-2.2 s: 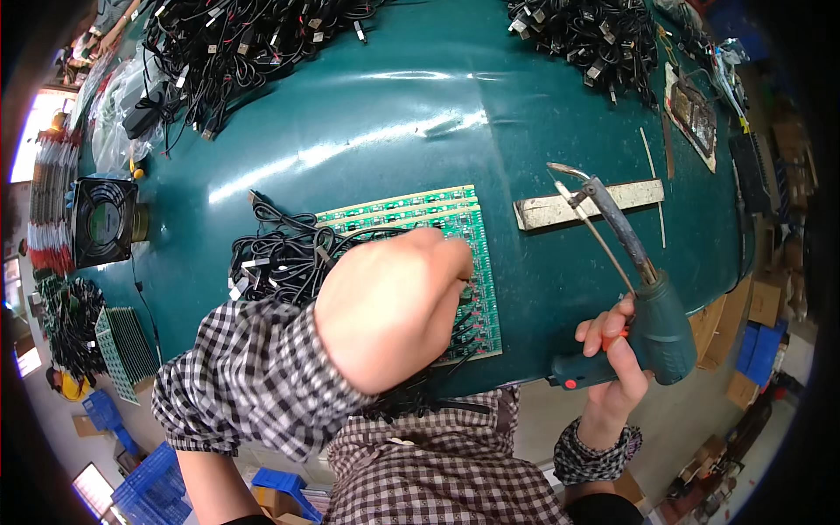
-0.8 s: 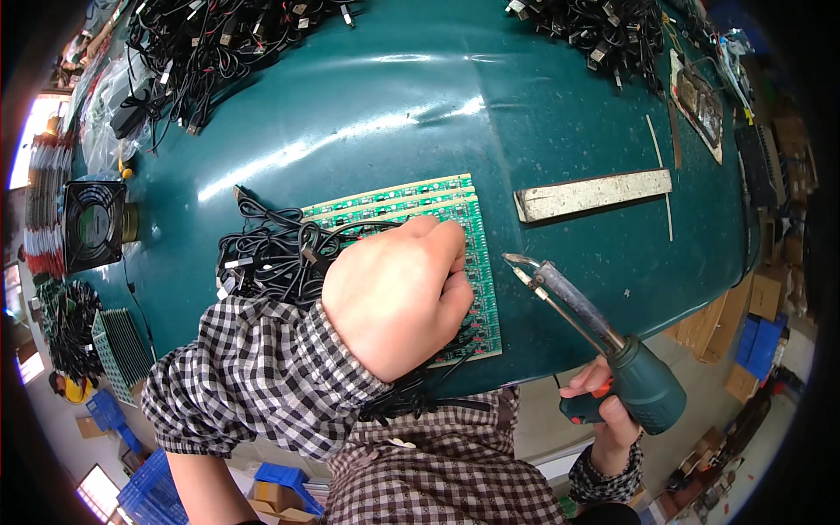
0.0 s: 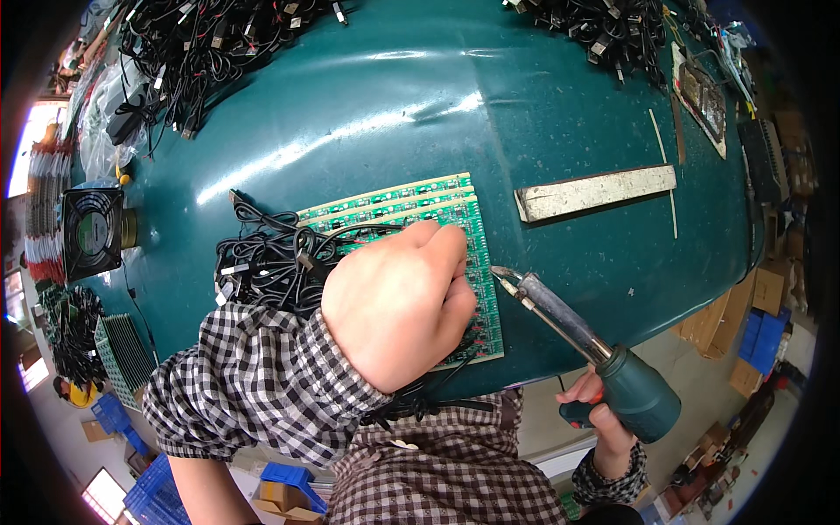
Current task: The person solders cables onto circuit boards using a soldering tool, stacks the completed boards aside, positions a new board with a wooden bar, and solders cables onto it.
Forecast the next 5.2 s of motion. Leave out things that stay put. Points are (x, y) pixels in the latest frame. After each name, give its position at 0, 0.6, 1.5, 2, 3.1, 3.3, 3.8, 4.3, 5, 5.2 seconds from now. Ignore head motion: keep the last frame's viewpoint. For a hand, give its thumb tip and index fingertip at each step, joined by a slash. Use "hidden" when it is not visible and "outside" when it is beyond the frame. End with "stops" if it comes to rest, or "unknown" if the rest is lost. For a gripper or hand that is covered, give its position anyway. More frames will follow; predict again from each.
green soldering gun: (616, 366) (610, 366) (597, 369) (596, 371) (595, 372) (593, 371) (591, 370) (600, 371) (617, 365) (618, 363)
right hand: (583, 412)/(591, 363) (573, 410)/(587, 368) (555, 416)/(565, 390) (552, 416)/(562, 398) (551, 419)/(559, 397) (555, 417)/(560, 392) (551, 418)/(566, 376) (548, 417)/(567, 380) (591, 411)/(588, 365) (594, 410)/(584, 358)

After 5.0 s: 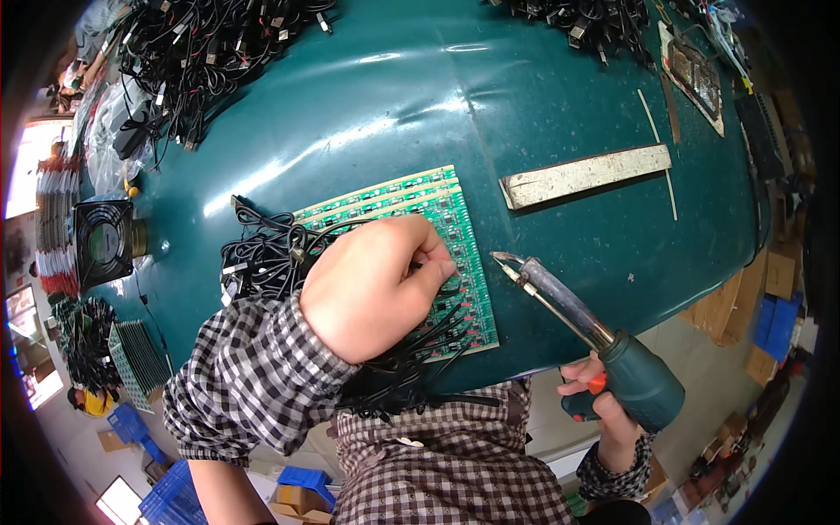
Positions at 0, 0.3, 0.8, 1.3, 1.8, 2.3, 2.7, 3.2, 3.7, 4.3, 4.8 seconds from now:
green soldering gun: (619, 353) (621, 351) (624, 352) (608, 368) (601, 370) (596, 371) (607, 370) (598, 373) (599, 371) (595, 372) (618, 371)
left hand: (443, 271)/(431, 266) (444, 284)/(435, 279) stops
right hand: (594, 402)/(590, 354) (597, 400)/(586, 348) (601, 395)/(592, 339) (568, 412)/(583, 375) (560, 412)/(575, 380) (555, 415)/(568, 385) (568, 416)/(585, 373) (556, 417)/(569, 388) (556, 413)/(571, 390) (553, 418)/(568, 385) (577, 413)/(590, 375)

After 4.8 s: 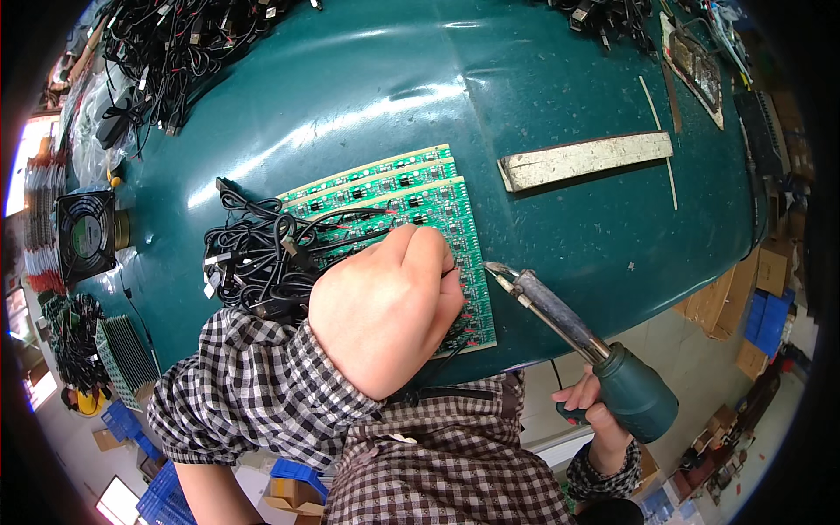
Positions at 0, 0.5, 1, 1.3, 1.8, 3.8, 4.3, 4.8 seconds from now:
green soldering gun: (614, 365) (769, 189) (686, 342) (620, 378) (602, 374) (599, 375) (596, 373) (618, 368)
right hand: (573, 408)/(586, 369) (759, 182)/(748, 174) (668, 386)/(657, 328) (587, 423)/(586, 385) (563, 416)/(563, 392) (557, 418)/(562, 392) (554, 418)/(561, 391) (585, 416)/(578, 377)

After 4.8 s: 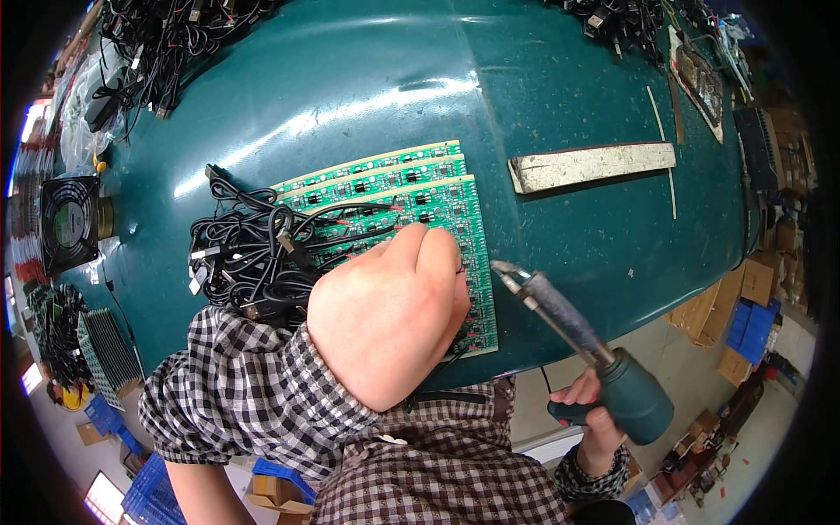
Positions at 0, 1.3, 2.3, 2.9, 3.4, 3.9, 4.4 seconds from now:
green soldering gun: (617, 371) (676, 243) (675, 235) (691, 211) (703, 248) (692, 258) (681, 266)
coiled black USB cable: hidden (231, 8) (274, 120) (409, 480) (454, 436) (460, 415) (443, 410)
right hand: (586, 418)/(576, 380) (688, 262)/(657, 234) (681, 252)/(653, 224) (584, 314)/(615, 191) (585, 339)/(636, 243) (563, 329)/(627, 249) (571, 348)/(618, 260)

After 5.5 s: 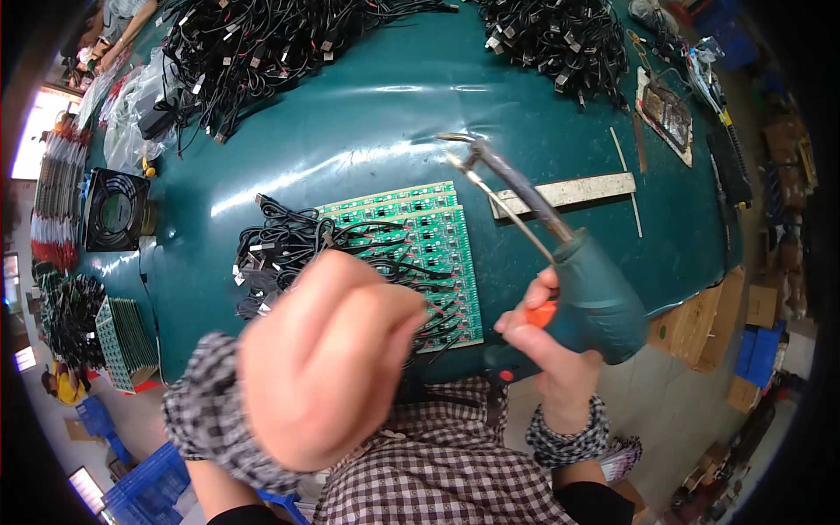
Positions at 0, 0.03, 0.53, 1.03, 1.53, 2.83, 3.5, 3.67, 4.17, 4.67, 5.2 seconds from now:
green soldering gun: (580, 262) (589, 264) (666, 261) (639, 304) (628, 318) (587, 344) (584, 347) (583, 348) (579, 347) (589, 342) (601, 334)
coiled black USB cable: (269, 295) (239, 285) (348, 221) (354, 209) (373, 184) (372, 184) (372, 184) (372, 183) (366, 196) (360, 208) (353, 221)
left hand: (410, 311)/(413, 303) (389, 302)/(394, 296) (433, 261)/(430, 249) (442, 256)/(439, 244) stops
right hand: (517, 327)/(541, 271) (526, 327)/(547, 275) (668, 302)/(643, 254) (631, 343)/(610, 300) (616, 359)/(599, 315) (558, 390)/(572, 342) (552, 396)/(570, 347) (546, 403)/(565, 351) (545, 400)/(562, 353) (559, 391)/(569, 347) (585, 375)/(573, 330)

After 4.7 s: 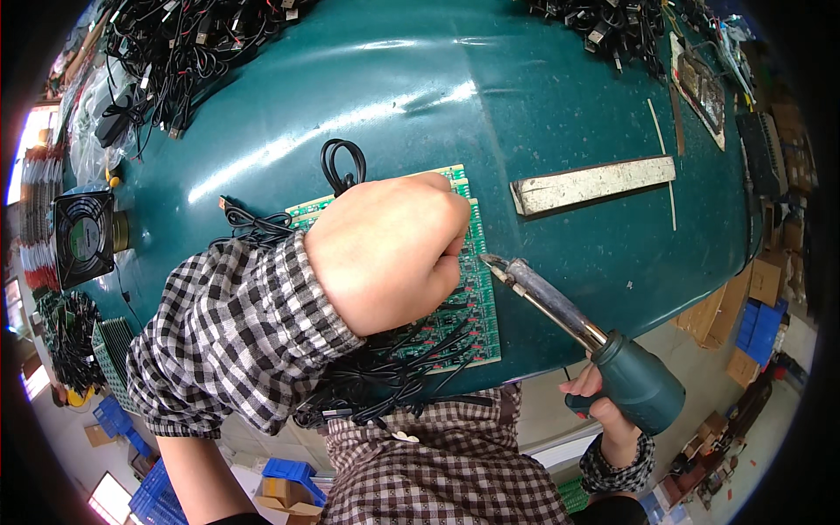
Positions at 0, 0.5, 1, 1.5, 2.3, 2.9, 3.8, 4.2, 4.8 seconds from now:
green soldering gun: (614, 353) (630, 348) (621, 357) (604, 363) (596, 363) (616, 360) (685, 265) (680, 258) (677, 253)
coiled black USB cable: (334, 211) (328, 230) (333, 231) (333, 229) hidden hidden (333, 271) (335, 247) (335, 247)
right hand: (579, 410)/(592, 353) (611, 401)/(597, 335) (599, 411)/(589, 358) (569, 417)/(582, 365) (556, 418)/(575, 367) (583, 416)/(588, 361) (697, 284)/(663, 252) (691, 276)/(660, 250) (689, 279)/(657, 247)

